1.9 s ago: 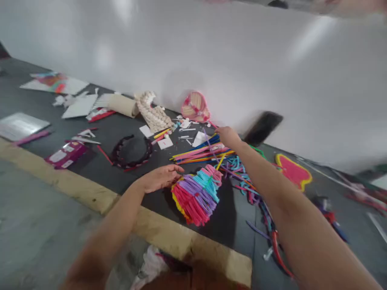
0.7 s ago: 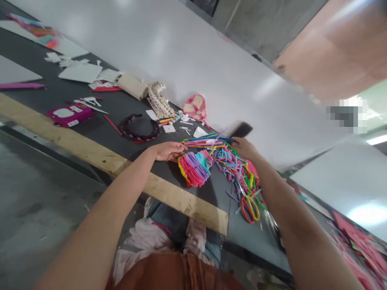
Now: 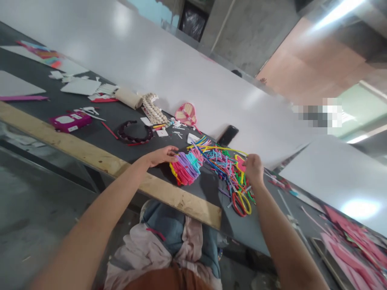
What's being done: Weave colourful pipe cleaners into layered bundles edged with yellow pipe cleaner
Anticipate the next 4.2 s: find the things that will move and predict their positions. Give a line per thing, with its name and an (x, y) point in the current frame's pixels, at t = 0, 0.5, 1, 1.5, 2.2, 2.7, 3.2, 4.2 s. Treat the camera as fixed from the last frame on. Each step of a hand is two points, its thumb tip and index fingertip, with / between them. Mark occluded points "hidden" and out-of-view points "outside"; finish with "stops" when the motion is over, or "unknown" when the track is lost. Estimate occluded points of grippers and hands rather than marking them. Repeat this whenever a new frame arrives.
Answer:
multicoloured woven pipe cleaner bundle: (186, 168) (178, 160) (184, 187) (179, 189) (179, 189) (179, 189) (179, 189) (181, 172)
yellow pipe cleaner: (224, 149) (258, 137) (253, 172) (229, 174) (233, 135) (201, 157) (202, 148) (246, 174)
dark blue pipe cleaners: hidden hidden hidden (196, 163) (180, 133) stops
left hand: (179, 161)/(180, 151) (184, 153)/(190, 145) (170, 204)/(188, 176) (192, 167)/(195, 160) (188, 136)/(192, 123) unknown
right hand: (249, 154)/(243, 158) (277, 148)/(267, 142) (248, 190)/(241, 184) (217, 195)/(213, 195) (214, 158)/(216, 150) (206, 178)/(203, 174) (205, 168)/(204, 164) (250, 181)/(245, 181)

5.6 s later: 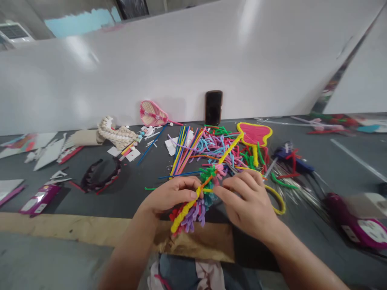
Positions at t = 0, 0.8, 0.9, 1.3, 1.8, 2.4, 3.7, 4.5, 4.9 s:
multicoloured woven pipe cleaner bundle: (195, 205) (191, 205) (191, 207) (195, 212) (193, 223) (195, 227) (199, 217) stops
yellow pipe cleaner: (207, 191) (203, 193) (203, 193) (203, 194) (253, 194) (255, 203) (264, 205) (260, 203) (260, 203)
left hand: (199, 197)/(200, 200) (196, 195)/(203, 194) (195, 194)/(204, 191) (204, 200)/(208, 192) (197, 207)/(200, 211) (201, 208)/(197, 217) (196, 208)/(197, 212) (196, 206)/(199, 212) (198, 203)/(198, 211)
right hand: (226, 189)/(213, 192) (214, 193)/(212, 197) (215, 192)/(212, 196) (216, 195)/(212, 196) (212, 210)/(211, 212) (216, 221)/(212, 220) (216, 216)/(215, 218) (210, 210)/(213, 212) (210, 206)/(212, 208)

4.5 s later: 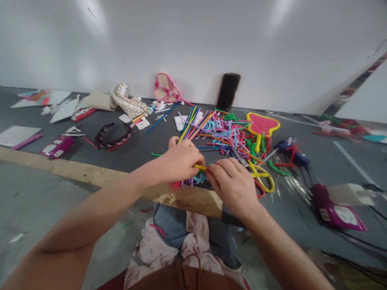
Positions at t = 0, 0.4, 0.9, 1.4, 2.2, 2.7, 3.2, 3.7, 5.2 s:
multicoloured woven pipe cleaner bundle: (192, 177) (195, 178) (201, 176) (197, 177) (195, 174) (194, 175) stops
yellow pipe cleaner: (253, 168) (253, 170) (262, 171) (253, 169) (248, 175) (251, 176) (247, 175) (247, 176) (257, 192)
left hand: (196, 167)/(197, 173) (198, 165)/(197, 172) (198, 165)/(196, 167) (195, 163)/(193, 167) (196, 167)/(196, 172) (202, 167)/(194, 174) (198, 164)/(202, 168) (197, 165)/(202, 165) (195, 163)/(197, 169)
right hand: (208, 170)/(210, 174) (209, 168)/(210, 171) (210, 166)/(211, 169) (205, 167)/(211, 174) (204, 181)/(202, 187) (205, 178)/(205, 187) (204, 178)/(200, 179) (205, 180)/(198, 177) (205, 185)/(200, 181)

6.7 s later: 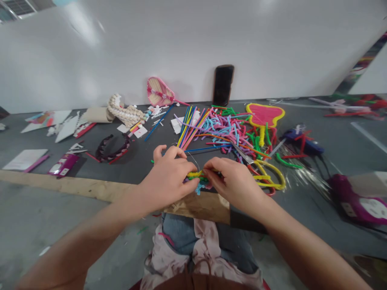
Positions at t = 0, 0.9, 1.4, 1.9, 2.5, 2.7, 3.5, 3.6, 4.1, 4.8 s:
multicoloured woven pipe cleaner bundle: (200, 182) (204, 190) (203, 186) (197, 194) (197, 194) (197, 196) (207, 199) (210, 196) (211, 199) (206, 191)
yellow pipe cleaner: (266, 184) (263, 170) (265, 172) (308, 236) (298, 209) (272, 194) (282, 223) (280, 211) (213, 191) (213, 179)
left hand: (196, 177)/(194, 179) (196, 179)/(196, 186) (196, 178)/(199, 181) (194, 180)/(194, 186) (193, 179)/(194, 185) (195, 183)/(199, 187) (198, 189)/(203, 195) (199, 189)/(202, 196) (201, 191)/(203, 197) (201, 185)/(204, 190)
right hand: (207, 171)/(205, 174) (205, 177)/(206, 184) (209, 169)/(201, 172) (206, 201)/(201, 188) (203, 199)/(203, 187) (201, 201)/(204, 196) (213, 193)/(214, 199) (215, 182)/(215, 187) (215, 180)/(214, 186) (217, 192)/(223, 198)

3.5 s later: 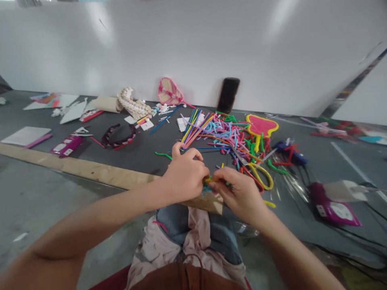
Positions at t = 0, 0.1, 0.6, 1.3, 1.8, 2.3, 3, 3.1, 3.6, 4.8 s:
multicoloured woven pipe cleaner bundle: (206, 186) (210, 184) (211, 186) (207, 179) (204, 178) (203, 177) (200, 179) (199, 179) (196, 168) (195, 167)
yellow pipe cleaner: (267, 203) (267, 196) (211, 182) (213, 170) (220, 164) (219, 166) (218, 171) (218, 170) (215, 158) (216, 154)
left hand: (200, 177)/(203, 183) (201, 177)/(202, 184) (202, 178)/(203, 184) (203, 173)/(204, 178) (198, 172)/(199, 178) (196, 171)/(195, 175) (195, 175)/(196, 180) (195, 175)/(196, 180) (186, 159)/(189, 166) (193, 159)/(192, 165)
right hand: (214, 179)/(213, 184) (216, 171)/(215, 176) (214, 172)/(213, 177) (216, 181)/(220, 187) (223, 175)/(216, 172) (231, 161)/(224, 156) (200, 191)/(202, 178) (200, 191)/(201, 178) (202, 185)/(198, 170) (188, 179)/(190, 171)

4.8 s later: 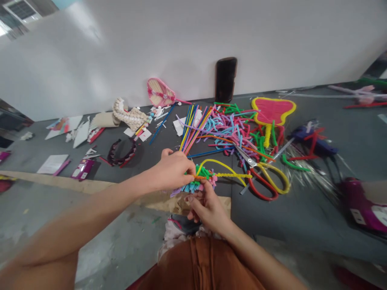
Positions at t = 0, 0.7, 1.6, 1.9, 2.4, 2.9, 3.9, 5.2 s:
multicoloured woven pipe cleaner bundle: (195, 182) (197, 182) (196, 174) (190, 174) (189, 175) (184, 174) (182, 170) (184, 167)
yellow pipe cleaner: (216, 163) (220, 173) (213, 160) (210, 162) (200, 164) (201, 196) (202, 163) (204, 161)
left hand: (190, 175)/(191, 181) (189, 176)/(189, 183) (188, 173)/(189, 179) (190, 179)/(190, 184) (190, 178)/(189, 184) (184, 183)/(187, 192) (183, 180)/(185, 185) (188, 181)/(187, 180)
right hand: (188, 197)/(192, 183) (191, 198)/(189, 190) (201, 198)/(196, 185) (198, 199)/(198, 199) (198, 194)/(202, 191) (208, 198)/(206, 201) (195, 185)/(197, 187) (196, 182)/(195, 186)

